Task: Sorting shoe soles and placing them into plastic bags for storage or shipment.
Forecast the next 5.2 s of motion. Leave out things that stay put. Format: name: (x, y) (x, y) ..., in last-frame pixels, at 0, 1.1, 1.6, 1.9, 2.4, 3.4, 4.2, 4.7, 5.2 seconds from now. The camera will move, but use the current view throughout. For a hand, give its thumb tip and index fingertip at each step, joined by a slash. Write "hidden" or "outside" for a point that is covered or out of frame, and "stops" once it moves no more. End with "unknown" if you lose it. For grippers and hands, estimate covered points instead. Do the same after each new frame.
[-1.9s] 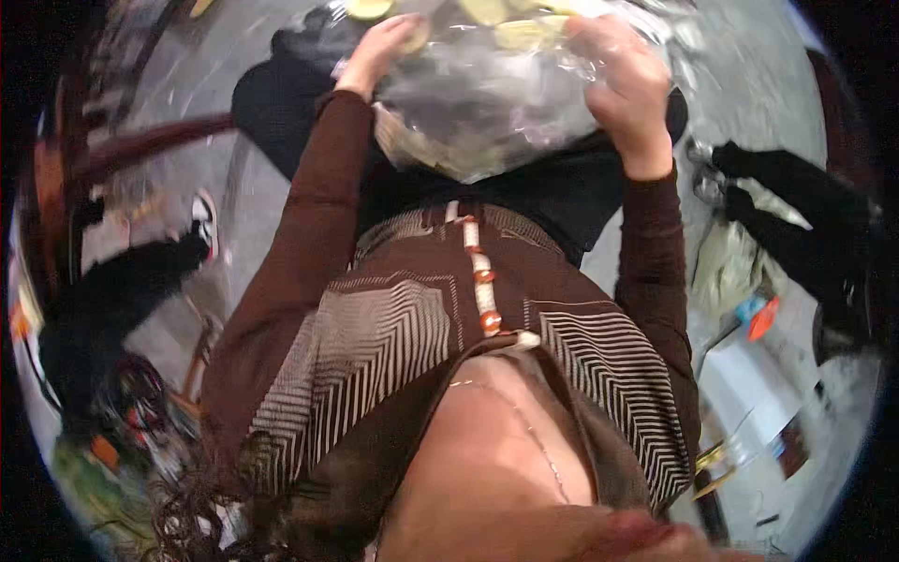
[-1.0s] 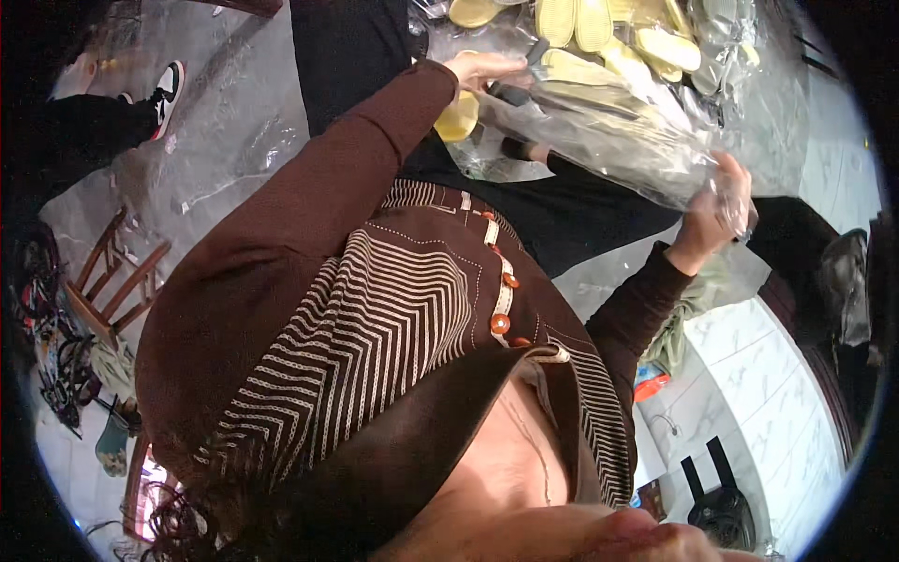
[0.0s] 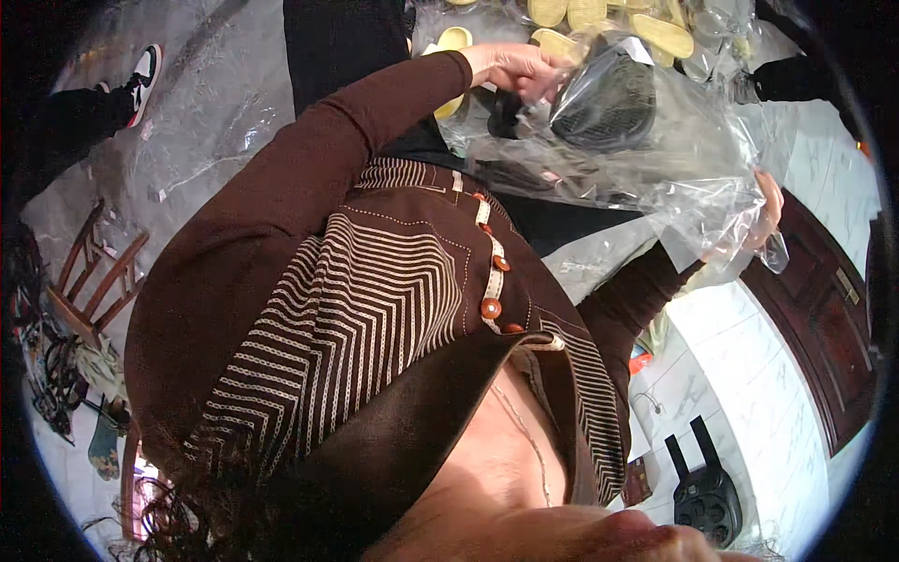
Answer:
clear plastic bag: (646, 155) (663, 128) (595, 75) (595, 85) (595, 86) (534, 105) (615, 165) (555, 121) (555, 88)
black slipper: (607, 98) (594, 60) (579, 22) (581, 32) (583, 39) (548, 53) (517, 8) outside outside
left hand: (557, 79)/(571, 84) (559, 46)/(564, 52) (557, 51)/(547, 26) (554, 56)/(549, 31) (545, 52)/(547, 25) (556, 45)/(590, 21) outside outside outside
right hand: (733, 187)/(767, 179) (743, 183)/(748, 164) (676, 68)/(669, 23) (646, 37)/(633, 16) (661, 72)/(657, 63) (618, 76)/(607, 65) (747, 217)/(760, 208) (688, 121)/(691, 98) (669, 101)/(671, 98)

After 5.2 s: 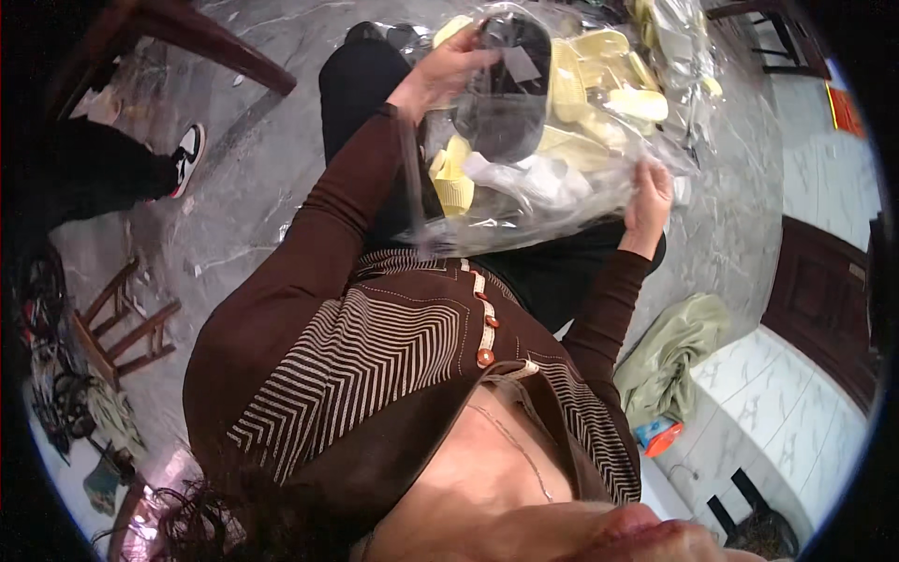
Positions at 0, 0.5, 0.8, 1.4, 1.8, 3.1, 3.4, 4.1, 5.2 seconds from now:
clear plastic bag: (541, 176) (572, 179) (568, 175) (560, 178) (565, 170) (635, 117) (709, 153) (542, 369) hidden
black slipper: (506, 87) (552, 124) (559, 128) (554, 104) (555, 111) (538, 116) (509, 106) stops
left hand: (496, 51)/(503, 27) (526, 93)/(538, 71) (533, 99)/(545, 77) (500, 61)/(510, 53) (488, 49)/(493, 53) (473, 119)/(471, 116) (477, 112)/(476, 118) (428, 103)/(423, 108) outside
right hand: (641, 164)/(643, 160) (695, 167)/(695, 171) (685, 160)/(685, 158) (686, 166)/(689, 168) (692, 178)/(687, 178) (748, 81)/(746, 78) (773, 193)/(768, 193) (535, 342)/(531, 349) (714, 254)/(717, 252)

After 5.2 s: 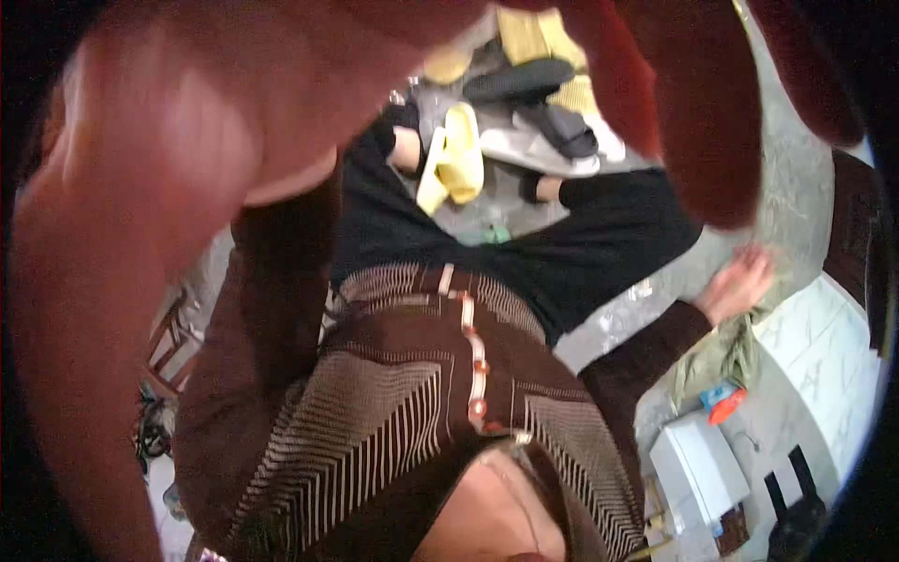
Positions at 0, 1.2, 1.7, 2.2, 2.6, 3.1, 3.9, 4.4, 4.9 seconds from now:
black slipper: (517, 80) (517, 80) (517, 80) (507, 7) outside hidden hidden hidden hidden
black slipper: (559, 129) (568, 132) (556, 129) (565, 75) (659, 84) hidden hidden hidden hidden
pair of yellow slippers: (452, 157) (466, 159) (462, 165) (450, 127) (492, 105) hidden hidden hidden hidden
pair of white slippers: (541, 152) (547, 145) (527, 147) (499, 100) (625, 164) hidden hidden hidden hidden
left hand: outside (467, 175)/(468, 165) (456, 185)/(452, 180) (461, 143)/(459, 152) (499, 119)/(501, 102) unknown
right hand: (764, 255)/(767, 249) (592, 151)/(590, 152) (572, 149)/(573, 145) (582, 99)/(603, 86) (704, 116)/(712, 83) unknown

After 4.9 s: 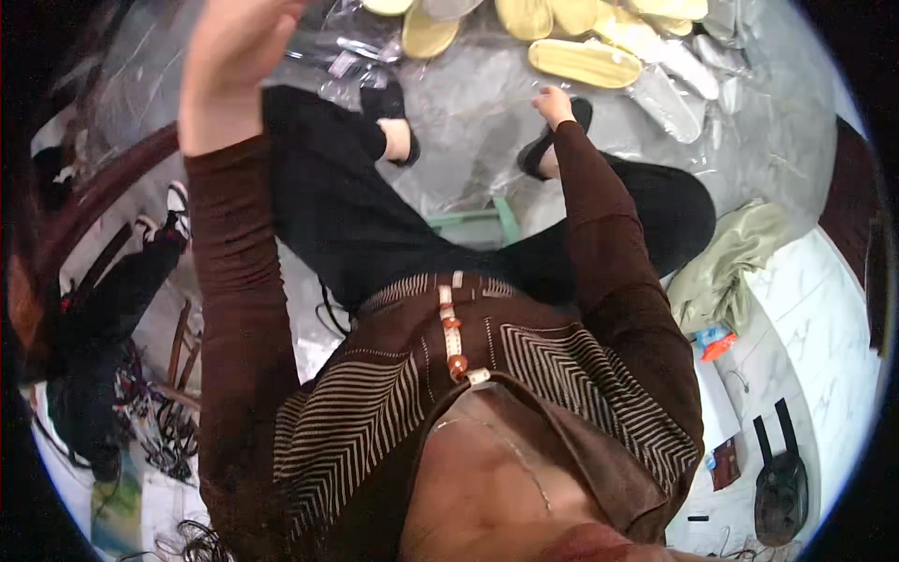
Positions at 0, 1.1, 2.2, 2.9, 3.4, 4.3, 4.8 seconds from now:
pair of grey slippers: (449, 7) outside (523, 145) (463, 134) (451, 67) (470, 124) (470, 124)
clear plastic bag: hidden outside (534, 175) (548, 118) (606, 189) (655, 112) (546, 188)
yellow slipper: outside outside outside outside outside outside (433, 78)
yellow slipper: (428, 31) (428, 31) (428, 31) (428, 31) (428, 31) outside (516, 166)
clear plastic bag: (414, 21) (414, 21) (414, 21) (414, 21) (414, 21) outside (478, 119)
left hand: outside outside (422, 34)/(423, 27) (436, 91)/(440, 85) (415, 69)/(421, 67) outside/(409, 5) (511, 76)/(519, 76)
right hand: (532, 100)/(540, 91) outside (634, 150)/(612, 129) (575, 97)/(567, 89) (668, 89)/(659, 79) (665, 67)/(658, 60) (520, 130)/(513, 108)

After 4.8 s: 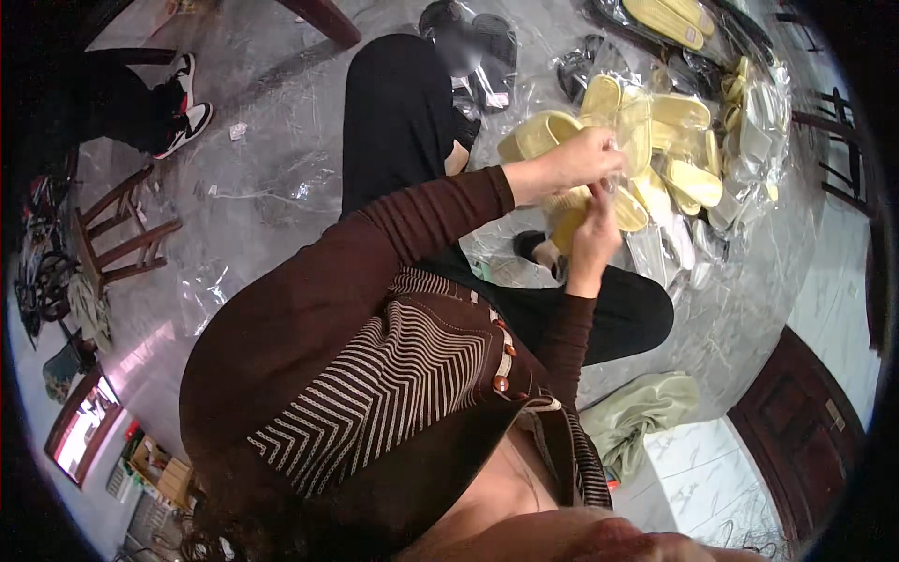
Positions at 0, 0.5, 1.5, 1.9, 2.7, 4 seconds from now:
clear plastic bag: (583, 246) (599, 232) (602, 199) (617, 206) (596, 272) (568, 274)
yellow slipper: (541, 138) (551, 119) (499, 173) stops
yellow slipper: (569, 222) (590, 193) (586, 127) (628, 135) (617, 197) (557, 194)
clear plastic bag: (569, 176) (590, 162) (608, 127) (623, 155) (613, 215) (572, 218)
pair of black slippers: (472, 56) (472, 56) (481, 50) (517, 98) stops
clear plastic bag: (478, 65) (478, 65) (507, 46) (567, 91) (611, 194) (614, 178)
left hand: (623, 158)/(621, 163) outside (522, 17)/(514, 18) (573, 83)/(558, 76) (647, 144)/(636, 141) (612, 249)/(609, 239)
right hand: (594, 197)/(597, 182) (630, 185)/(629, 183) (636, 145)/(631, 148) (666, 157)/(656, 157) (668, 194)/(658, 185) (635, 232)/(621, 226)

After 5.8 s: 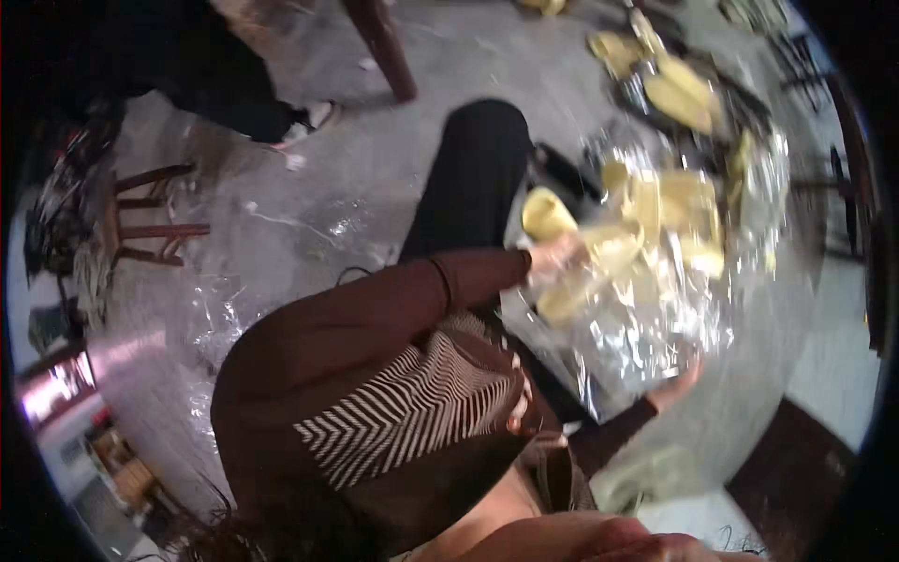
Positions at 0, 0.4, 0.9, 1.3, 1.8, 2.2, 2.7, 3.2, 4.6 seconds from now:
clear plastic bag: (632, 344) (654, 326) (641, 274) (627, 296) (657, 254) (679, 251) (707, 227) (668, 275) (682, 307)
yellow slipper: (590, 270) (604, 255) (603, 252) (582, 257) (601, 260) (609, 270) (603, 282) (612, 263) (612, 269)
clear plastic bag: (618, 302) (636, 286) (631, 256) (617, 272) (635, 238) (643, 233) (661, 237) (633, 267) (651, 289)
clear plastic bag: (646, 316) (665, 297) (656, 246) (646, 271) (640, 200) (654, 194) (689, 176) (677, 237) (695, 286)
left hand: (583, 265)/(589, 259) (598, 229)/(599, 234) (584, 297)/(601, 272) (566, 231)/(578, 236) (583, 236)/(603, 247) (584, 222)/(605, 236) (583, 245)/(604, 256) (574, 233)/(596, 250) (584, 249)/(574, 244)
right hand: (696, 364)/(693, 348) (726, 326)/(722, 320) (706, 288)/(699, 287) (710, 276)/(704, 267) (721, 271)/(715, 264) (726, 296)/(727, 285) (705, 286)/(729, 275) (678, 266)/(689, 259) (723, 331)/(721, 310)

